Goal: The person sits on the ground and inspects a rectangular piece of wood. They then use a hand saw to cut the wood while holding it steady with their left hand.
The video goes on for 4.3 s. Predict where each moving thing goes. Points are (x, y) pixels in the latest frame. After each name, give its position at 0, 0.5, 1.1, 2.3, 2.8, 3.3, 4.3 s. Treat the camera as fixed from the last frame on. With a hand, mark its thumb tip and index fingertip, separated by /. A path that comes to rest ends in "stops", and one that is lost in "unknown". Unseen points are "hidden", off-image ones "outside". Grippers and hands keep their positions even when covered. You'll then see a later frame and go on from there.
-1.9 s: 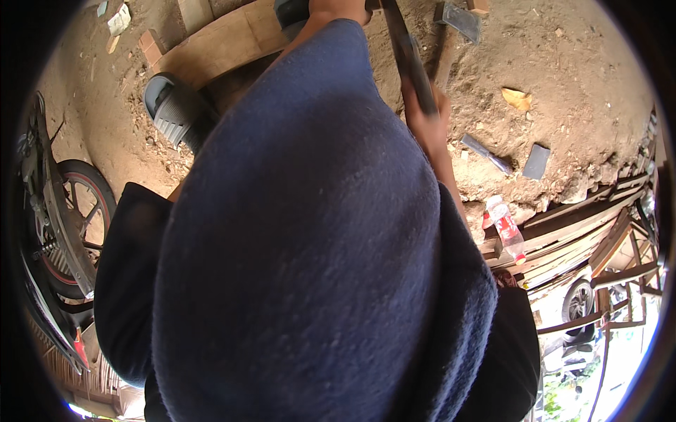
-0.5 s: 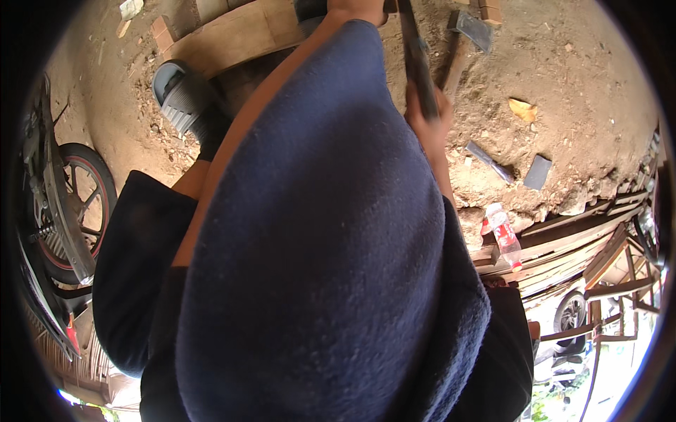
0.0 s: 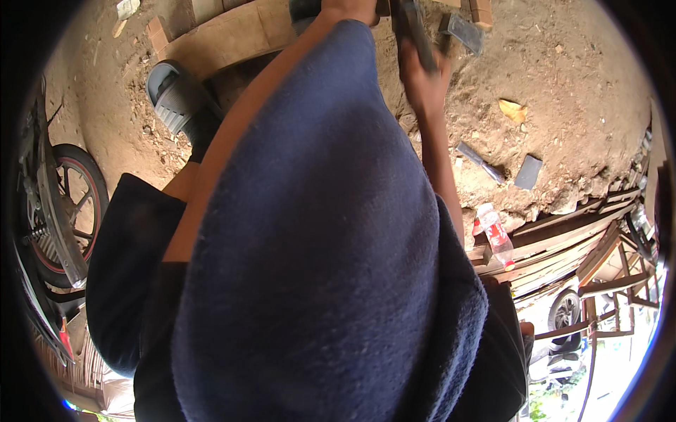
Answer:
hand saw: (409, 15) (413, 19) (408, 43) (402, 14) (403, 4) (402, 16) (407, 72)
right hand: (405, 56)/(403, 65) (403, 43)/(401, 55) (406, 86)/(404, 81) (402, 70)/(398, 80) (400, 53)/(397, 68) (401, 68)/(400, 76) (403, 117)/(400, 120)

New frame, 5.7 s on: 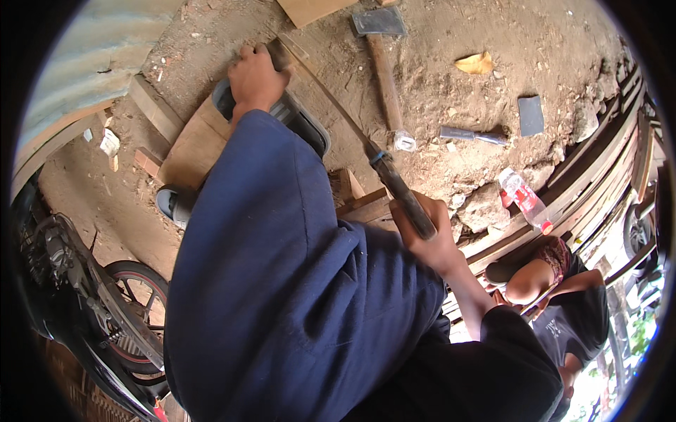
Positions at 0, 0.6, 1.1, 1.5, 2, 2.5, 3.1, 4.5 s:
hand saw: (371, 149) (324, 84) (304, 63) (306, 63) (300, 66) (311, 73) (350, 117) (335, 103)
right hand: (387, 199)/(388, 202) (351, 146)/(357, 153) (330, 118)/(339, 125) (326, 114)/(336, 120) (325, 113)/(335, 119) (342, 124)/(347, 128) (365, 156)/(368, 157) (350, 144)/(358, 148)

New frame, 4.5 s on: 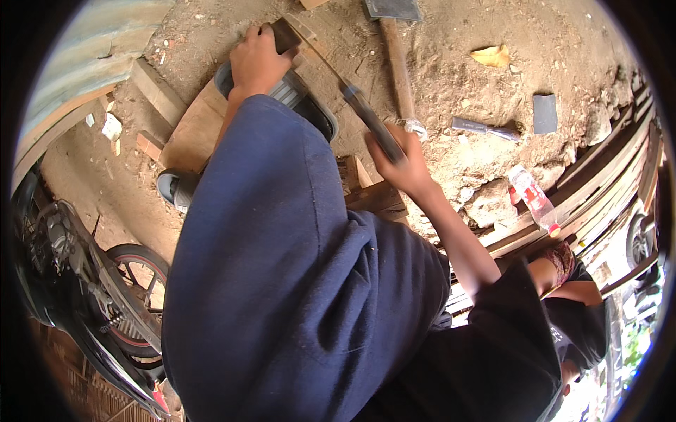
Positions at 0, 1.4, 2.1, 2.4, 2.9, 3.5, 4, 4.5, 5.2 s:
hand saw: (345, 88) (374, 110) (373, 103) (314, 32) (390, 75) (366, 77) (361, 76) (356, 76) (361, 85)
small rectangular wood piece: (284, 35) (299, 25) (300, 28) (299, 26) (299, 27) (299, 28) (305, 26) stops
left hand: (296, 48)/(270, 31) (299, 46)/(278, 28) (298, 50)/(275, 31) (295, 49)/(279, 34) (294, 46)/(286, 30) (295, 29)/(277, 29) (306, 40)/(294, 31) (291, 44)/(293, 35) (285, 32)/(286, 25)
right hand: (360, 130)/(367, 136) (396, 161)/(390, 140) (380, 132)/(377, 124) (334, 72)/(344, 85) (414, 130)/(423, 141) (390, 132)/(393, 135) (382, 129)/(386, 133) (374, 125)/(378, 131) (383, 138)/(390, 146)

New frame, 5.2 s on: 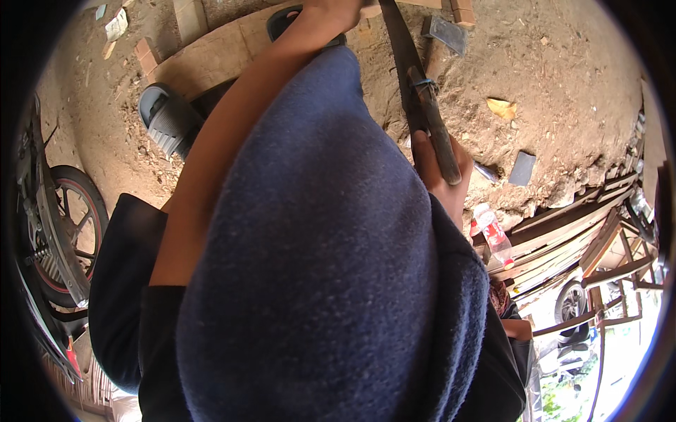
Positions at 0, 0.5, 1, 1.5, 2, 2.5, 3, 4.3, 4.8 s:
hand saw: (416, 81) (420, 93) (421, 98) (416, 102) (414, 76) (415, 68) (416, 98) (422, 112) (409, 65)
right hand: (418, 132)/(415, 143) (421, 151)/(419, 163) (423, 157)/(422, 170) (417, 157)/(413, 169) (413, 126)/(409, 139) (414, 115)/(410, 128) (413, 144)/(409, 152) (414, 168)/(412, 183) (407, 108)/(403, 125)

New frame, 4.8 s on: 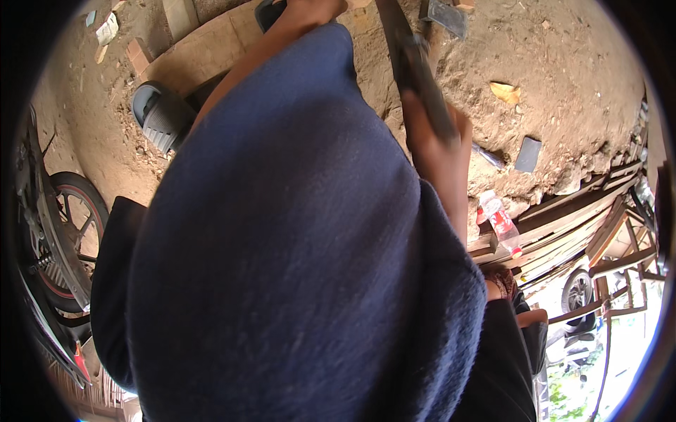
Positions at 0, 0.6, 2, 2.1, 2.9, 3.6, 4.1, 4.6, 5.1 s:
hand saw: (409, 46) (395, 54) (409, 84) (409, 74) (406, 86) (403, 88) (397, 48) (396, 22) (403, 72)
right hand: (409, 91)/(406, 110) (386, 105)/(391, 119) (406, 137)/(405, 149) (407, 127)/(408, 144) (403, 136)/(400, 144) (406, 146)/(405, 148) (398, 105)/(396, 113) (400, 76)/(400, 95) (408, 124)/(406, 129)

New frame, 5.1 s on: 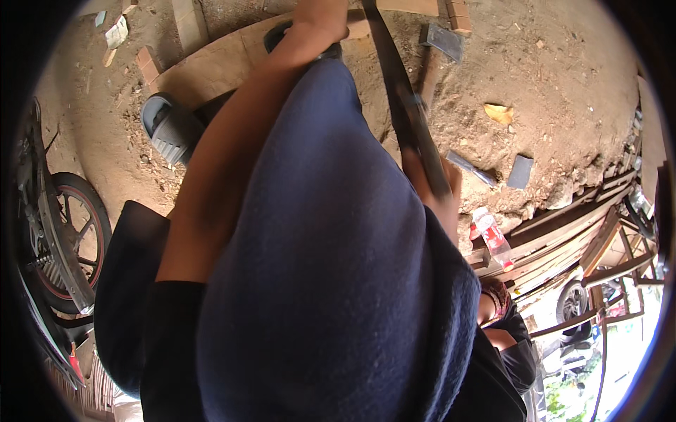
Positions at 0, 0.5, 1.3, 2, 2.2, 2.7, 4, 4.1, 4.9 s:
hand saw: (406, 99) (418, 118) (407, 102) (419, 43) (416, 41) (371, 43) (404, 59) stops
small rectangular wood piece: (357, 22) (368, 18) (358, 17) (351, 4) (351, 4) (351, 4) (359, 9) (361, 8) (358, 13)
left hand: (334, 23)/(331, 15) (342, 19)/(339, 12) (340, 22)/(331, 8) outside/(219, 400) outside/(300, 421) unknown
right hand: (408, 148)/(406, 153) (419, 174)/(415, 169) (397, 134)/(397, 142) (415, 103)/(411, 115) (417, 102)/(411, 113) (386, 98)/(384, 110) (403, 114)/(400, 121) stops

